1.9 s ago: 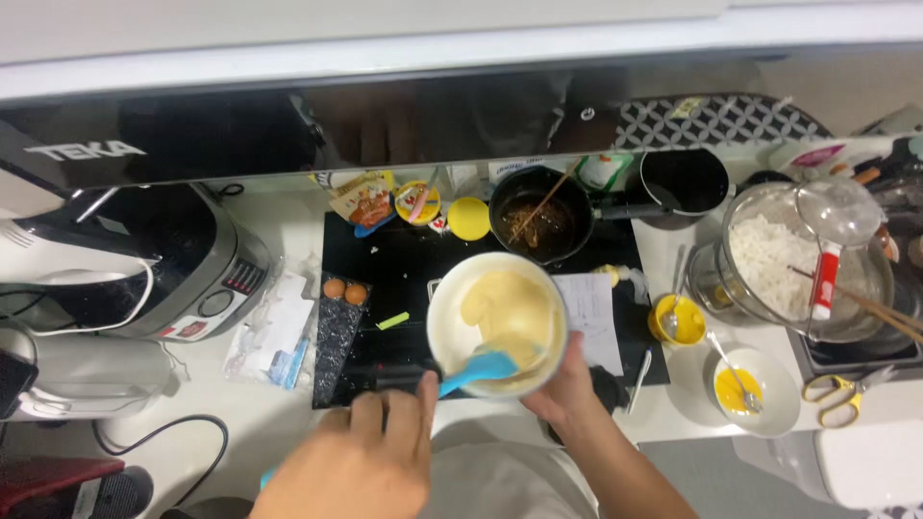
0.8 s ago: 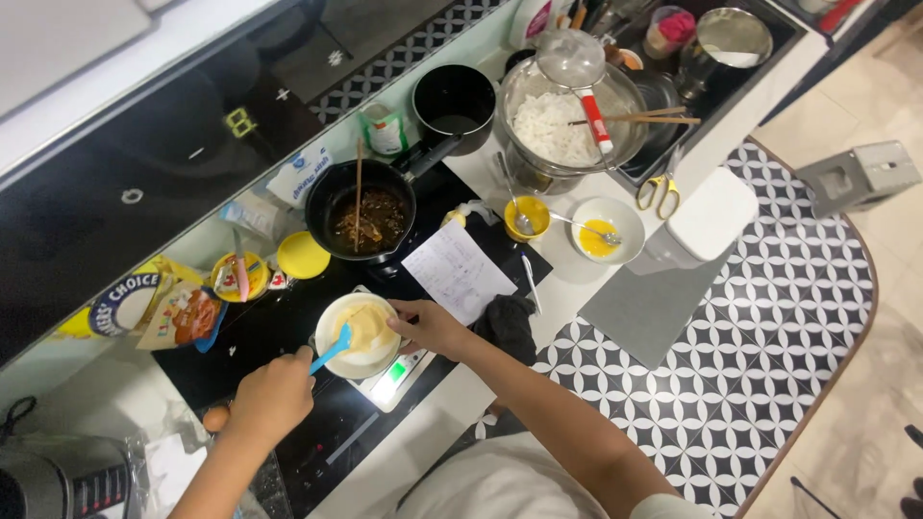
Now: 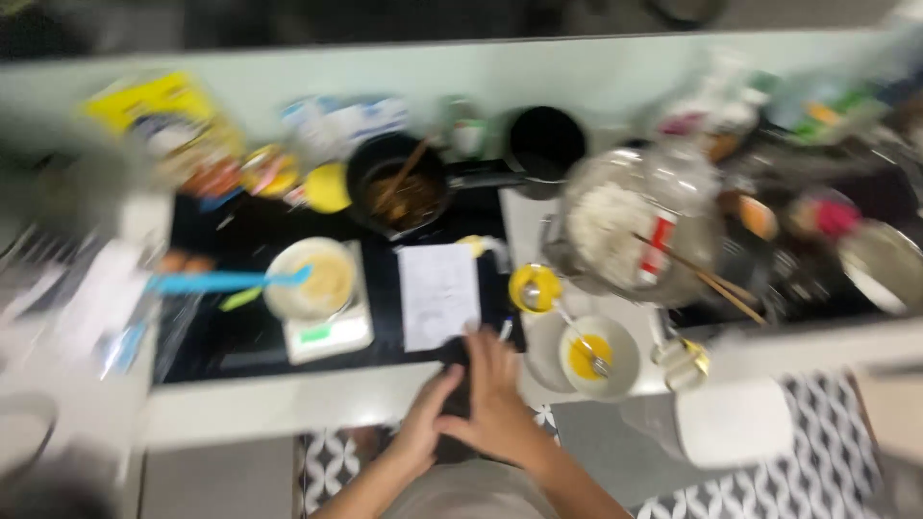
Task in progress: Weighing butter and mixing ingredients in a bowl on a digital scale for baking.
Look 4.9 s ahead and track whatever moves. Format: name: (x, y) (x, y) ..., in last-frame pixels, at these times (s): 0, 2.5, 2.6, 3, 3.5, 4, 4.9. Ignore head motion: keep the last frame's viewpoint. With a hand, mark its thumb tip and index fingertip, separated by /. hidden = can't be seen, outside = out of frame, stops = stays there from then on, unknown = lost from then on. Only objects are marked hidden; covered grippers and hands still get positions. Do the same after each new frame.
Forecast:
clear drinking glass: hidden hidden hidden (796, 360) (641, 350) hidden hidden
black cloth: (456, 378) (462, 306) stops
left hand: (447, 371)/(466, 368) (801, 418)/(788, 422) (804, 406)/(798, 410) (616, 333)/(601, 316) (546, 352)/(548, 342) (380, 442)/(375, 441) unknown

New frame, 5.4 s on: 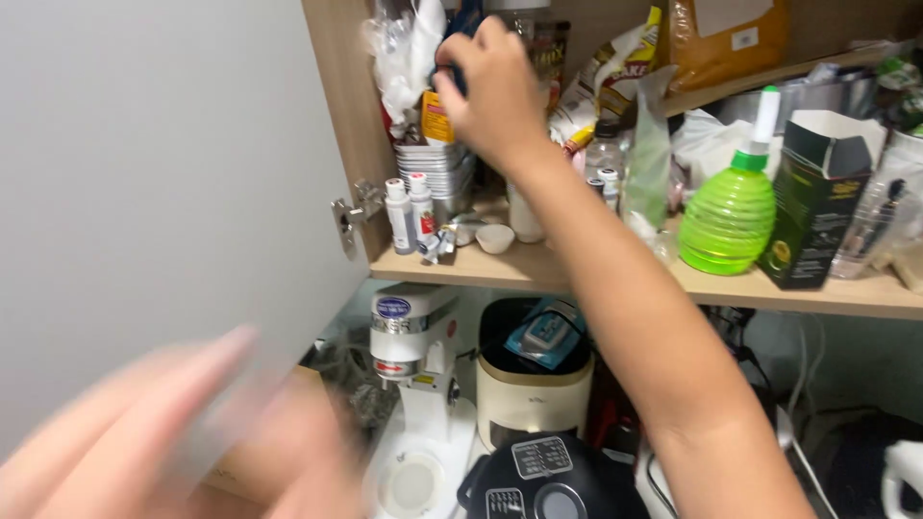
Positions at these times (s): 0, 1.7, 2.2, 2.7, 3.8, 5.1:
translucent plastic piping bag: hidden (346, 200) outside outside hidden hidden
right hand: (441, 79)/(445, 63) (408, 92)/(393, 22) (564, 338)/(590, 304) outside unknown

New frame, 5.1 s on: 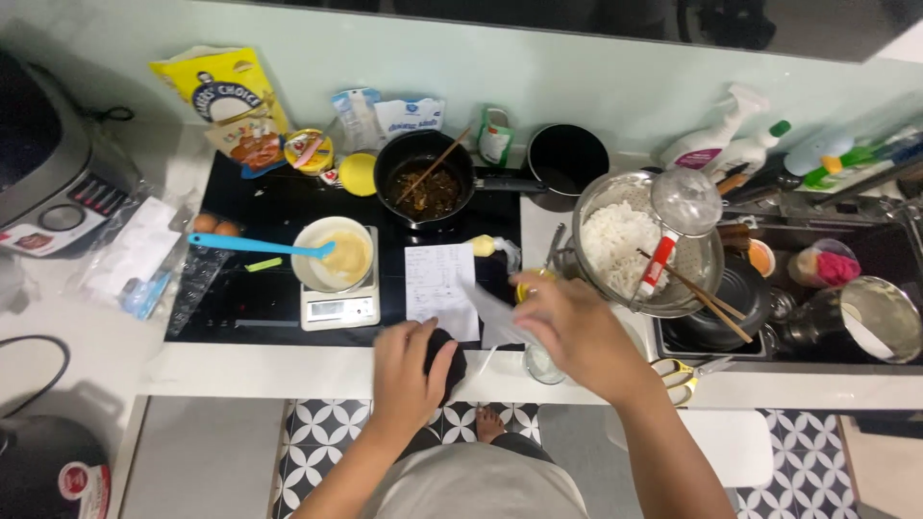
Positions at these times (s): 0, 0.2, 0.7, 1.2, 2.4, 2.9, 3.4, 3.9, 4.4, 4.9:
clear drinking glass: (545, 362) (545, 362) (545, 362) hidden hidden (543, 379) (527, 375) (520, 368) (526, 369) (532, 369)
translucent plastic piping bag: (498, 314) (490, 354) (496, 326) (549, 324) (549, 352) (541, 367) (529, 369) (518, 360) (521, 361) (525, 363)
left hand: (460, 357)/(442, 314) (480, 363)/(478, 330) (468, 321)/(456, 302) (552, 378)/(563, 346) (536, 368)/(541, 344) (519, 387)/(543, 345) (502, 384)/(530, 344) (497, 373)/(521, 336) (302, 301)/(315, 273) (232, 264)/(237, 258)
right hand: (524, 322)/(518, 281) (516, 350)/(486, 324) (536, 319)/(549, 308) (555, 342)/(532, 313) (535, 384)/(526, 378) (550, 397)/(562, 369) (553, 399)/(560, 368) (538, 384)/(519, 378) (448, 346)/(442, 336) (346, 278)/(359, 244)

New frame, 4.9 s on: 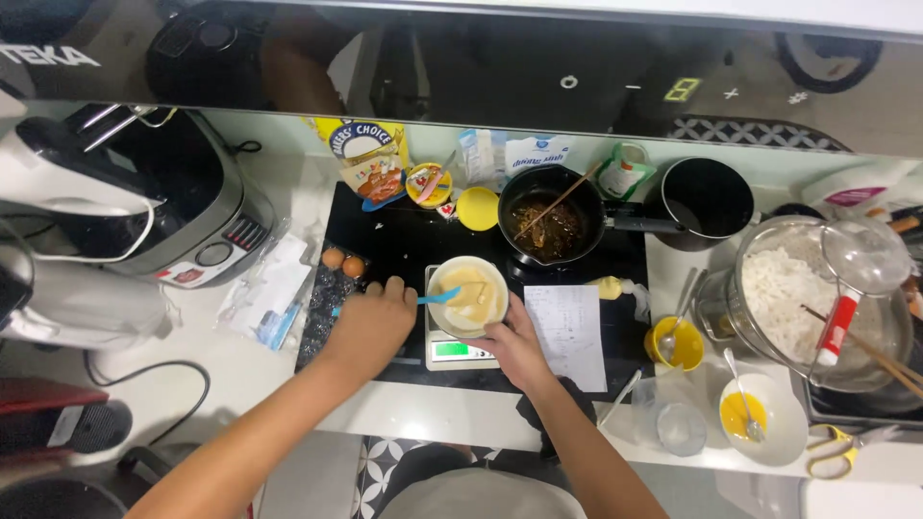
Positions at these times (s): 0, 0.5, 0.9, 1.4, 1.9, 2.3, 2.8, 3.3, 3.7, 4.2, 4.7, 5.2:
white ceramic mixing bowl: (467, 297) (560, 315) (613, 364) (683, 368) (705, 368) (689, 350) (805, 379) (845, 422) (837, 428) (830, 430) (811, 426) (806, 416)
blue silicone spatula: (420, 300) (495, 339) (561, 331) (679, 393) (659, 340) (660, 416) (673, 422) (665, 417) (665, 420) (636, 425) (614, 427) (647, 424)
left hand: (393, 315)/(397, 308) (453, 383)/(498, 326) (591, 378)/(652, 339) (680, 432)/(716, 366) (670, 383)/(714, 335) (664, 444)/(668, 425) (693, 440)/(688, 428) (672, 449)/(666, 439) (664, 446)/(673, 417) (605, 450)/(644, 417) (607, 434)/(613, 428) (650, 440)/(664, 443)
right hand: (487, 325)/(493, 286) (648, 353)/(563, 293) (736, 369)/(606, 306) (806, 389)/(681, 307) (798, 358)/(728, 312) (770, 349)/(712, 327) (914, 419)/(825, 354) outside/(869, 405) outside/(861, 420) outside/(854, 421) (917, 473)/(836, 418) (904, 453)/(827, 401)

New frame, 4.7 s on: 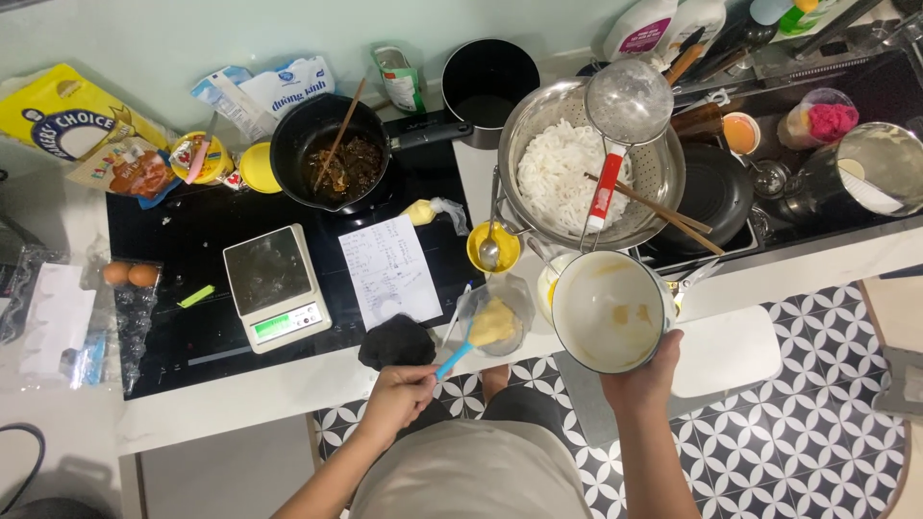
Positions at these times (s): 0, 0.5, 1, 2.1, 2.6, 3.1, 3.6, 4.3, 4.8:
white ceramic mixing bowl: (609, 311) (595, 305) (602, 277) (526, 289) (651, 278) (603, 285) (564, 305) (547, 348) (541, 305)
blue silicone spatula: (451, 360) (459, 356) (484, 364) (457, 393) (456, 346) (475, 338) (462, 378) (437, 427) (454, 373)
left hand: (431, 374)/(441, 365) (442, 377)/(462, 373) (427, 410)/(456, 361) (429, 420)/(447, 419) (419, 382)/(435, 347) (415, 367)/(450, 320) (394, 432)/(428, 349) (436, 441)/(461, 377) (393, 409)/(436, 357)
right hand: (686, 333)/(637, 295) (670, 319)/(618, 283) (685, 269)/(617, 243) (581, 271)/(546, 249) (721, 332)/(669, 258) (698, 301)/(610, 251) (643, 299)/(584, 262) (631, 358)/(521, 258) (589, 288)/(548, 269)

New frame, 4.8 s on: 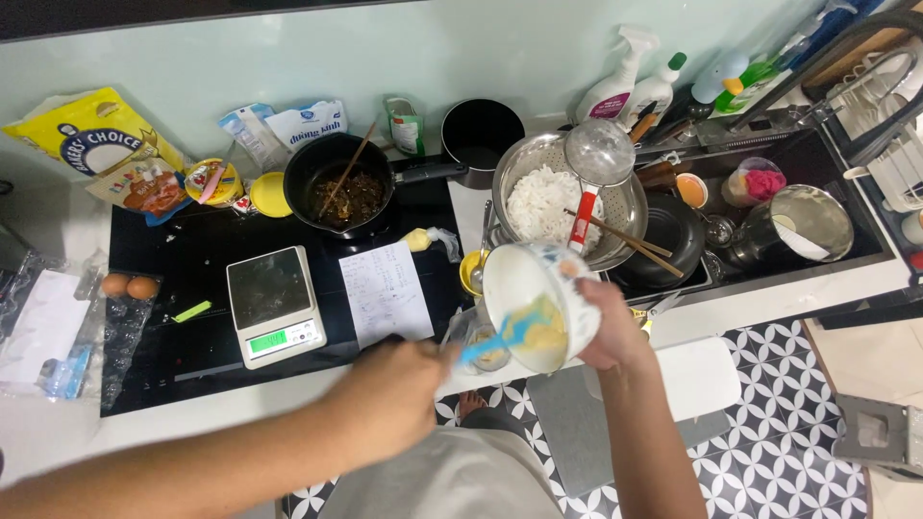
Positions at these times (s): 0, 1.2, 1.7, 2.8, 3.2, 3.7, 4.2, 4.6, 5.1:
white ceramic mixing bowl: (538, 306) (544, 281) (583, 245) (577, 257) (554, 270) (589, 235) (593, 245) (536, 282) (540, 270)
blue silicone spatula: (470, 353) (459, 284) (446, 354) (480, 347) (456, 307) (455, 364) (457, 330) (455, 257) (465, 343)
left hand: (415, 386)/(453, 340) (402, 318)/(435, 273) (426, 386)/(435, 358) (434, 399)/(465, 341) (419, 345)/(439, 308) (416, 406)/(437, 363) (427, 367)/(441, 336) (454, 259)/(481, 213) (436, 365)/(469, 361)
right hand: (581, 286)/(541, 276) (585, 247)/(546, 244) (633, 225)/(597, 203) (643, 251)/(587, 232) (597, 278)/(542, 218) (636, 255)/(593, 215) (658, 271)/(601, 228) (588, 235)/(535, 242) (609, 230)/(546, 228)

